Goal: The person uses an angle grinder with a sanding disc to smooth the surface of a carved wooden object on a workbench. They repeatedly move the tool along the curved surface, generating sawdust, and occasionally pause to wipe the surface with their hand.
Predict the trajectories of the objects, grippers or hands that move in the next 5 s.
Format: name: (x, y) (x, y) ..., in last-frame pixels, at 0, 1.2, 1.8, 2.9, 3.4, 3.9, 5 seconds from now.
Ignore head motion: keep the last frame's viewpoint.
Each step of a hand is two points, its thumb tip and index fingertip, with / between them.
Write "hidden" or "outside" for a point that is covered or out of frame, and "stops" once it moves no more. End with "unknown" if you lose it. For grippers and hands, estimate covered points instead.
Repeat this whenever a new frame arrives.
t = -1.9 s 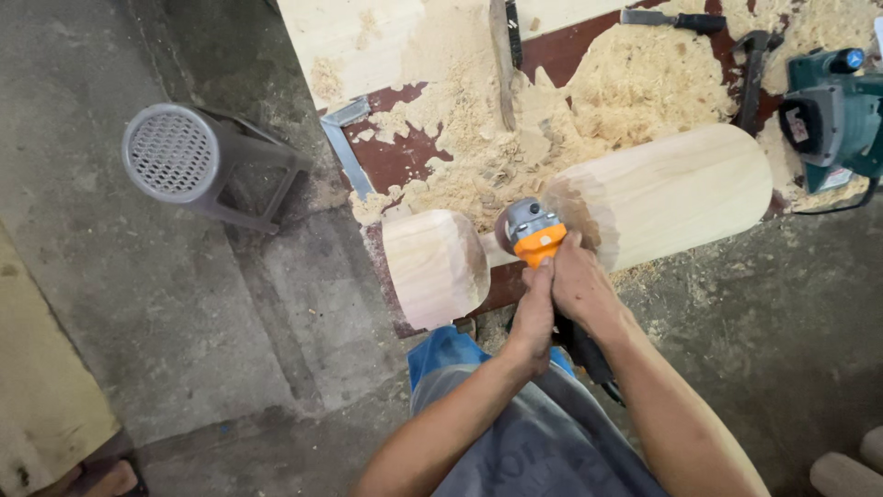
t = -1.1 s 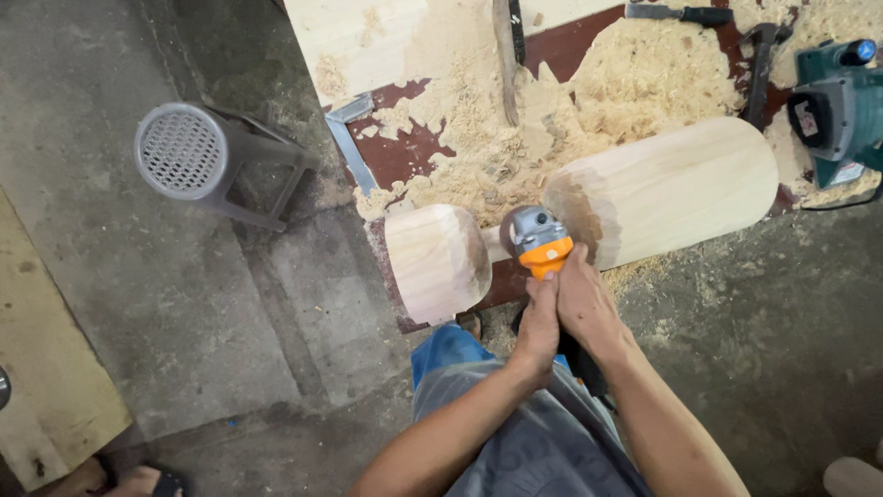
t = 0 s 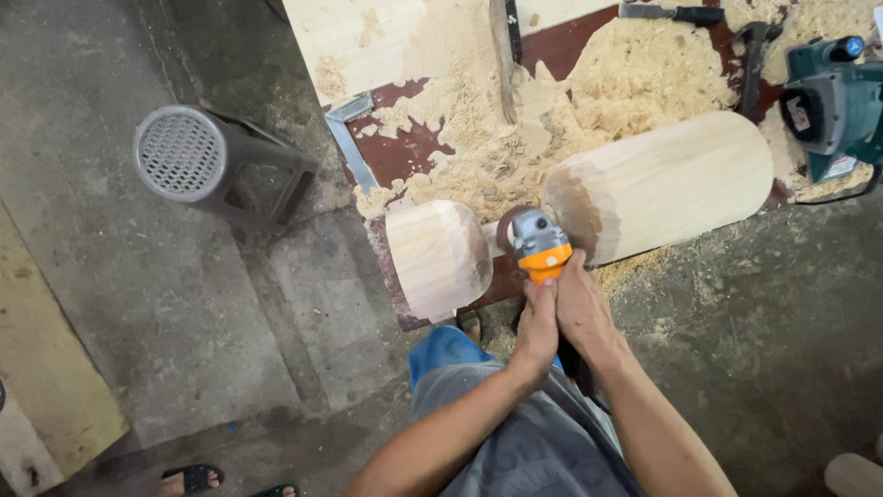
orange and grey angle grinder: (546, 265) (552, 281) (546, 269) (536, 241) (540, 228) (542, 243) (545, 265)
left hand: (543, 286)/(556, 278) (550, 298)/(552, 290) (547, 285)/(553, 278) (543, 256)/(568, 266) (545, 242)/(567, 246) (553, 257)/(573, 269) (553, 284)/(560, 278)
right hand: (544, 273)/(566, 267) (570, 272)/(568, 276) (555, 260)/(561, 271) (526, 267)/(569, 239) (530, 259)/(549, 240) (533, 272)/(547, 255) (531, 286)/(568, 267)

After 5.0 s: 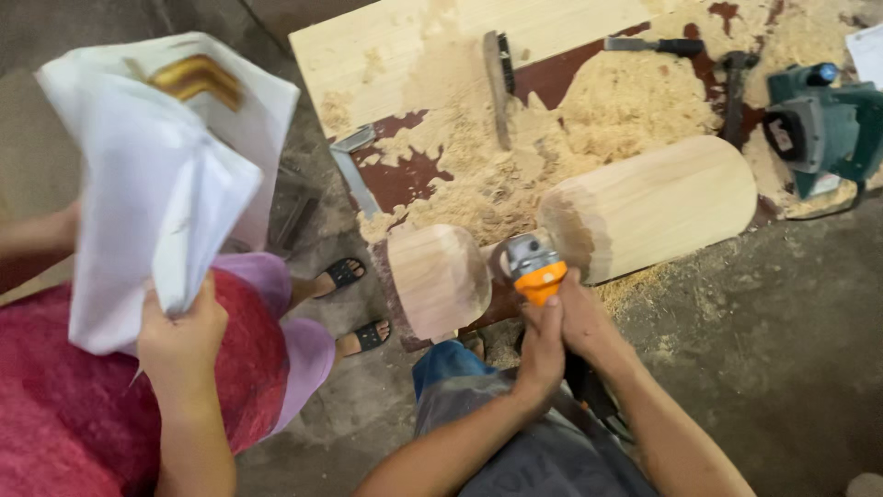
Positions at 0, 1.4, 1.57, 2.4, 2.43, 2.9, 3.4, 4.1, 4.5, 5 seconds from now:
orange and grey angle grinder: (541, 284) (527, 290) (529, 296) (527, 303) (529, 301) (529, 280) (538, 307) (541, 314) (551, 330) (548, 296)
left hand: (548, 301)/(556, 297) (530, 314)/(541, 310) (533, 317)/(535, 308) (533, 322)/(540, 310) (534, 321)/(541, 309) (533, 301)/(544, 302) (543, 328)/(540, 311) (546, 338)/(543, 318) (562, 355)/(559, 347) (553, 322)/(561, 328)
right hand: (528, 305)/(564, 286) (515, 305)/(550, 295) (518, 309)/(553, 291) (523, 315)/(554, 296) (524, 312)/(556, 293) (520, 299)/(554, 284) (528, 319)/(558, 306) (520, 323)/(556, 310) (532, 340)/(567, 327) (534, 312)/(569, 298)

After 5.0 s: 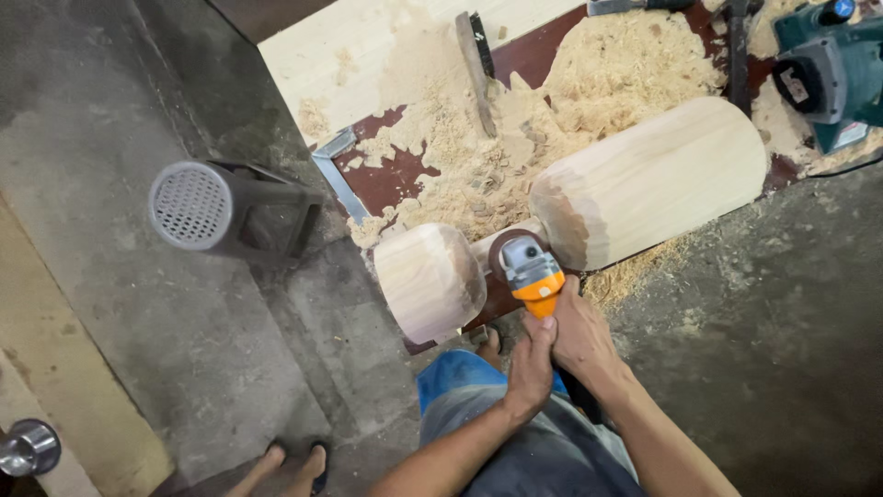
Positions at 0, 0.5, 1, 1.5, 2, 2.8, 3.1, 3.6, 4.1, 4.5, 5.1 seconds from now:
orange and grey angle grinder: (539, 294) (536, 283) (532, 274) (534, 277) (528, 265) (527, 277) (535, 285) (540, 298) (550, 292) (541, 295) (562, 331)
left hand: (545, 323)/(557, 324) (542, 303)/(557, 301) (536, 293)/(553, 301) (538, 298)/(554, 305) (526, 279)/(555, 287) (528, 299)/(547, 300) (540, 310)/(550, 307) (546, 317)/(550, 309) (554, 313)/(555, 313) (548, 316)/(552, 315) (570, 352)/(581, 344)
right hand: (525, 313)/(562, 294) (523, 304)/(566, 280) (519, 300)/(561, 268) (521, 301)/(565, 272) (521, 292)/(560, 267) (518, 302)/(561, 267) (518, 307)/(562, 283) (522, 315)/(564, 295) (527, 310)/(569, 290) (522, 314)/(565, 288) (540, 345)/(581, 318)

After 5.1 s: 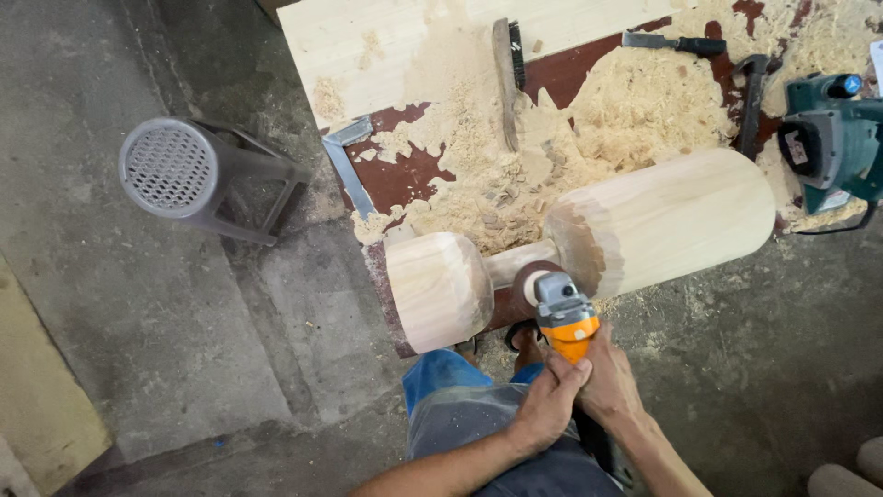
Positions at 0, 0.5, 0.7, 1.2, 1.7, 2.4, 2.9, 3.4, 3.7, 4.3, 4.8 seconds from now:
orange and grey angle grinder: (571, 338) (556, 315) (557, 309) (546, 307) (538, 300) (537, 313) (530, 325) (529, 315) (535, 308) (526, 284) (524, 306)
left hand: (583, 362)/(588, 352) (564, 335)/(546, 324) (565, 330)/(545, 318) (555, 329)/(548, 312) (543, 324)/(541, 314) (546, 337)/(548, 321) (542, 346)/(544, 319) (535, 341)/(539, 314) (535, 334)/(537, 316) (523, 306)/(524, 305) (526, 328)/(524, 308)
right hand: (549, 351)/(589, 326) (534, 329)/(581, 307) (538, 322)/(577, 302) (528, 320)/(566, 303) (523, 315)/(560, 300) (519, 323)/(558, 306) (512, 334)/(546, 316) (512, 325)/(550, 307) (519, 323)/(555, 305) (516, 301)/(554, 280) (515, 317)/(553, 296)

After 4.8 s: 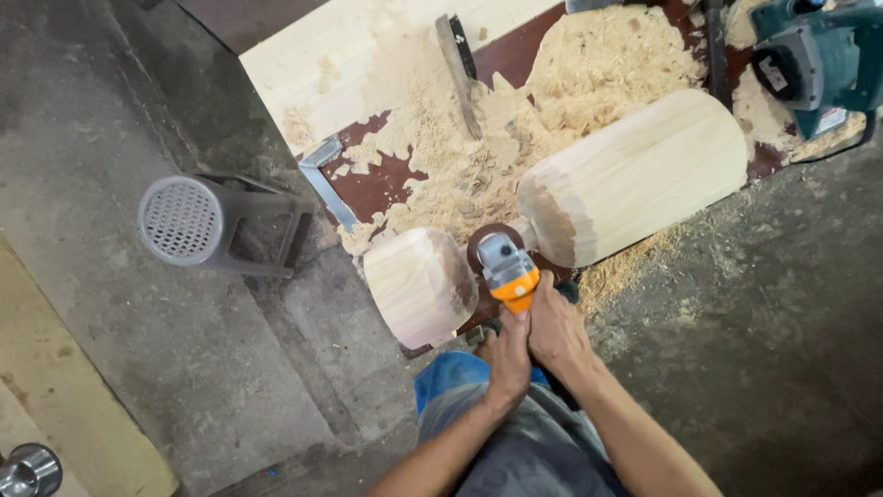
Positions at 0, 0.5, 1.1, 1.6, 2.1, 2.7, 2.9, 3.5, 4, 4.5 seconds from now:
orange and grey angle grinder: (516, 293) (517, 302) (517, 308) (520, 299) (552, 346) (605, 387) (604, 387) (551, 320) (527, 299) (531, 292)
left hand: (520, 313)/(521, 295) (520, 326)/(526, 310) (520, 325)/(528, 308) (523, 318)/(518, 296) (449, 292)/(450, 309) (492, 262)/(488, 227) (490, 271)/(486, 239) (557, 369)/(559, 355) (534, 329)/(549, 317) (538, 320)/(553, 310)
right hand: (505, 303)/(542, 279) (505, 313)/(537, 291) (503, 317)/(534, 290) (503, 310)/(541, 289) (540, 365)/(573, 332) (586, 400)/(623, 372) (585, 399)/(621, 368) (535, 337)/(575, 303) (510, 315)/(548, 290) (514, 307)/(552, 285)

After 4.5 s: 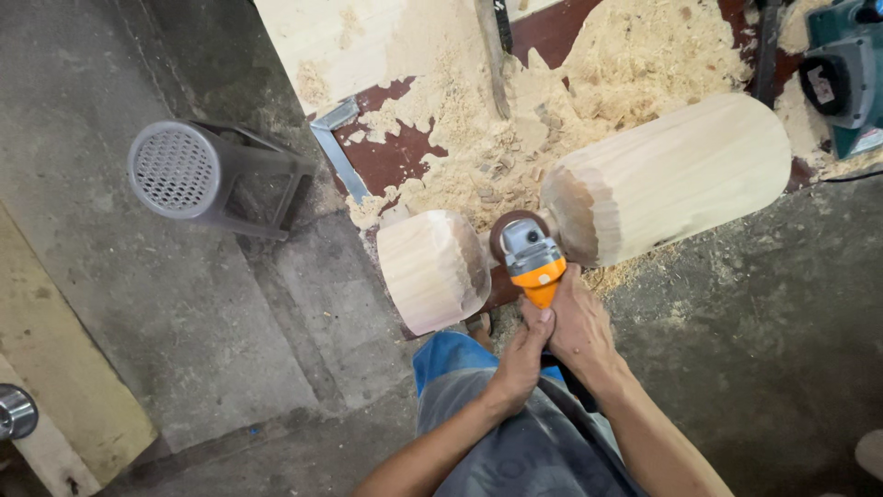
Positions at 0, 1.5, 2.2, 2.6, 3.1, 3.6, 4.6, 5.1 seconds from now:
left hand: (545, 313)/(559, 303) (548, 310)/(558, 306) (544, 315)/(546, 306) (543, 319)/(535, 304) (542, 311)/(547, 302) (549, 310)/(551, 295) (545, 326)/(551, 311) (542, 315)/(553, 311)

